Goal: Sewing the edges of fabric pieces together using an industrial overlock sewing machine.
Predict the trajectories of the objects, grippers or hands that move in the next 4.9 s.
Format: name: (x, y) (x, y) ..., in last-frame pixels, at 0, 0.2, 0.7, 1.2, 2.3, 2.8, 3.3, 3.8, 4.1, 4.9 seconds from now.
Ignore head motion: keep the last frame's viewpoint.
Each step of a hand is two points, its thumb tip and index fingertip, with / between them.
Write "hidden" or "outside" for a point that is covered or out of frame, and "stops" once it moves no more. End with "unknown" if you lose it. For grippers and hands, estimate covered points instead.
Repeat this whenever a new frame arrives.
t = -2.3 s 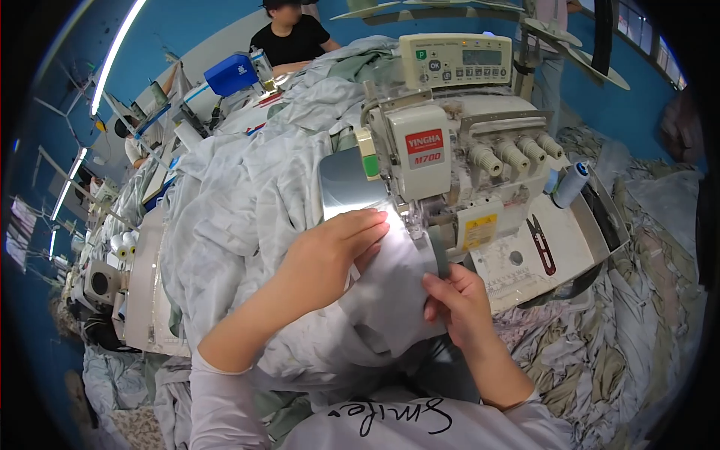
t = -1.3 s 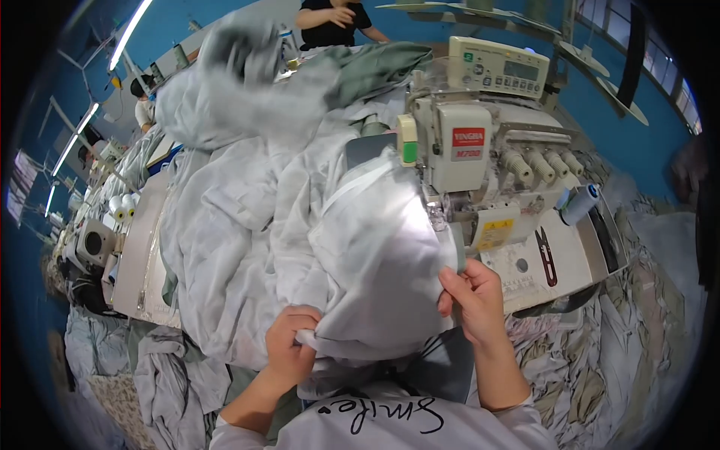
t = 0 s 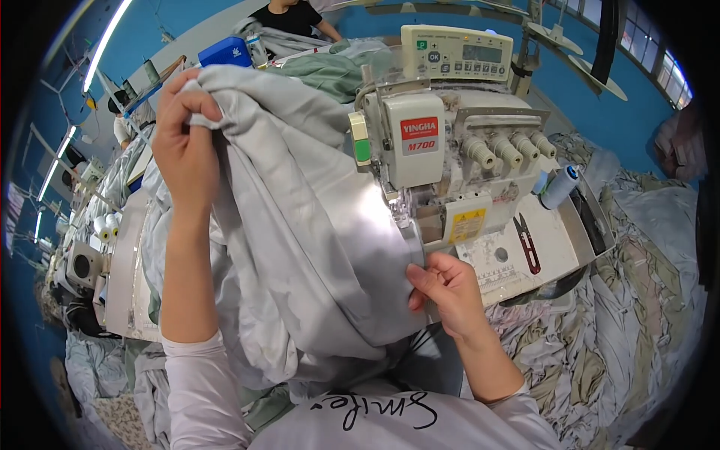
light grey and green fabric cover: (304, 231) (303, 221) (293, 209) (288, 197) (285, 265) (216, 334) (249, 293) (277, 272) (265, 274) (280, 236)
left hand: (205, 108)/(214, 112) (198, 92)/(211, 88) (175, 6)/outside outside (300, 364)/(297, 360) (95, 354)/(89, 327) outside/(455, 439) (236, 347)/(232, 334) (168, 373)/(153, 355) (224, 312)/(219, 309)
right hand: (413, 270)/(422, 282) (412, 270)/(419, 279) (413, 271)/(420, 280) (413, 269)/(423, 281) (443, 239)/(436, 239) (432, 238)/(430, 240) (436, 236)/(437, 231) (416, 255)/(424, 266) (411, 261)/(419, 272) (411, 269)/(413, 273)

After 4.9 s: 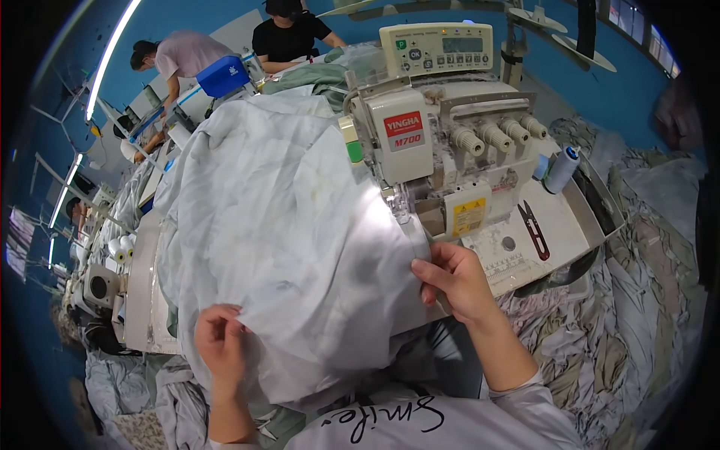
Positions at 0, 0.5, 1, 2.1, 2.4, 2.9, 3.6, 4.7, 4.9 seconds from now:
light grey and green fabric cover: (287, 242) (295, 242) (301, 238) (292, 238) (295, 240) (286, 238) (291, 230) (295, 241) (312, 232)
left hand: (239, 319)/(234, 316) (223, 249)/(219, 248) (189, 204)/(191, 216) (274, 317)/(274, 307) (205, 228)/(203, 225) (286, 283)/(282, 272) (230, 86)/(222, 76) (161, 88)/(160, 93) (269, 219)/(252, 180)

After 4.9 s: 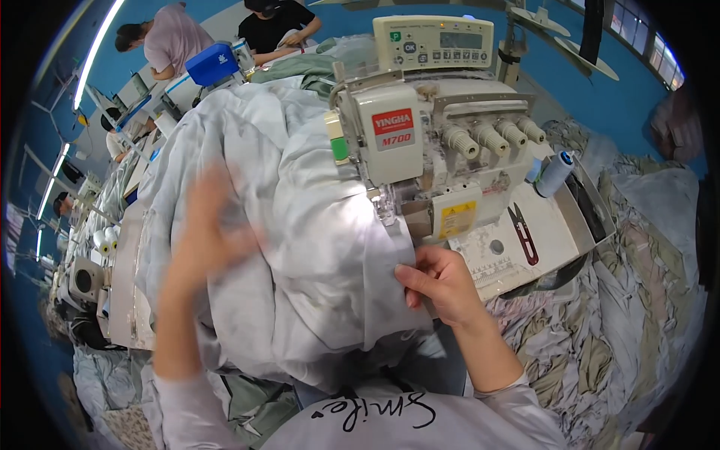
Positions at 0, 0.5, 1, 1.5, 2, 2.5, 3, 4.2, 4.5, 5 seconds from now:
light grey and green fabric cover: (281, 236) (265, 242) (271, 239) (259, 224) (236, 223) (235, 215) (224, 196) (214, 233) (185, 255) (175, 349)
left hand: (237, 221)/(219, 179) (208, 209)/(209, 199) (190, 142)/(192, 131) (177, 76)/(178, 68) (371, 300)/(407, 265) (350, 290)/(363, 283) (341, 247)/(362, 229) (158, 324)/(156, 322) (238, 355)/(188, 322) outside/(171, 446)
right hand: (396, 272)/(402, 278) (395, 276)/(399, 276) (394, 275)/(403, 282) (394, 274)/(401, 280) (401, 270)/(400, 272) (400, 272)/(403, 269) (407, 265)/(408, 261) (284, 326)/(282, 284) (212, 353)/(206, 325) (245, 369)/(207, 345)

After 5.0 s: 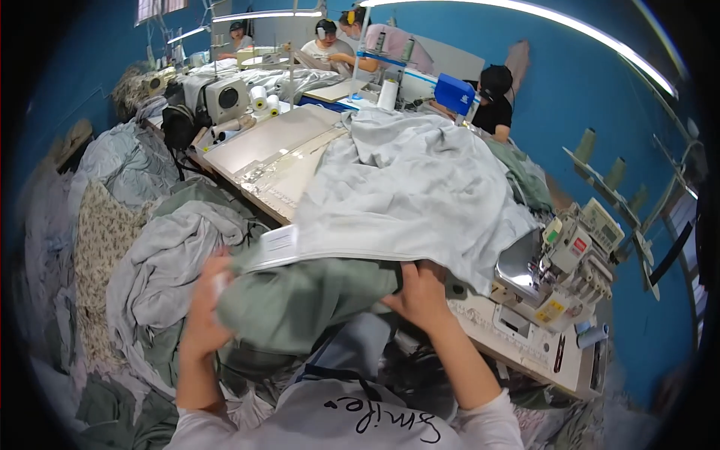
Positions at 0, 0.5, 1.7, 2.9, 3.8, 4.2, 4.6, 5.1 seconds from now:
light grey and green fabric cover: (388, 231) (298, 259) hidden hidden hidden hidden hidden (131, 430)
light grey and green fabric cover: (520, 174) (520, 174) (520, 174) (457, 165) (289, 222) (165, 306) (190, 320) (202, 327)
left hand: (244, 303)/(238, 271) (80, 312)/(66, 263) unknown
right hand: (384, 291)/(397, 252) (211, 319)/(189, 268) (362, 258)/(361, 263) (407, 271)/(408, 269) (301, 282)/(295, 265) (217, 423)/(211, 389) (256, 432)/(269, 409) (292, 305)/(290, 258)

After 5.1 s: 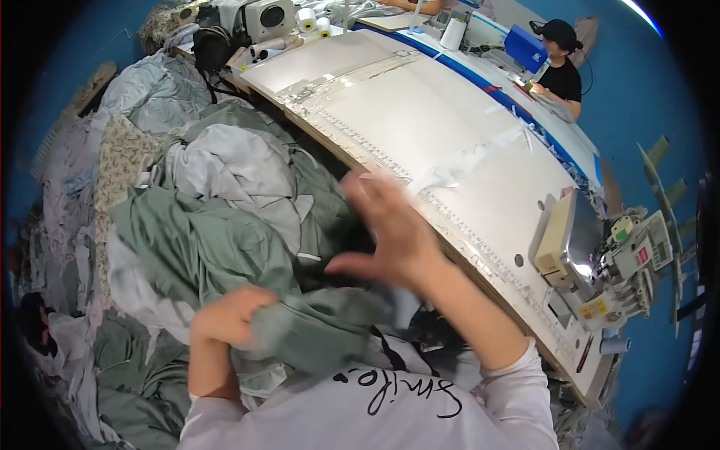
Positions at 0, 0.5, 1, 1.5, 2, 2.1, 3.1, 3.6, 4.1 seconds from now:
light grey and green fabric cover: (231, 276) (245, 271) (264, 251) (298, 225) (354, 253) (361, 256) (398, 182) (395, 230) (407, 275)
long white fabric strip: (450, 169) (512, 113) (521, 157) (549, 141) stops
left hand: (270, 339)/(282, 314) (270, 260)/(271, 247) (273, 230)/(284, 230) (311, 188)/(326, 164) (248, 251)/(258, 234) (245, 259)/(248, 248) outside (408, 269)/(398, 252) (440, 342)/(450, 310)
right hand: (347, 250)/(353, 191) (596, 67)/(595, 71) (481, 195)/(486, 191) (476, 119)/(475, 98) (520, 135)/(512, 114) (569, 137)/(559, 124) (676, 104)/(665, 91) unknown

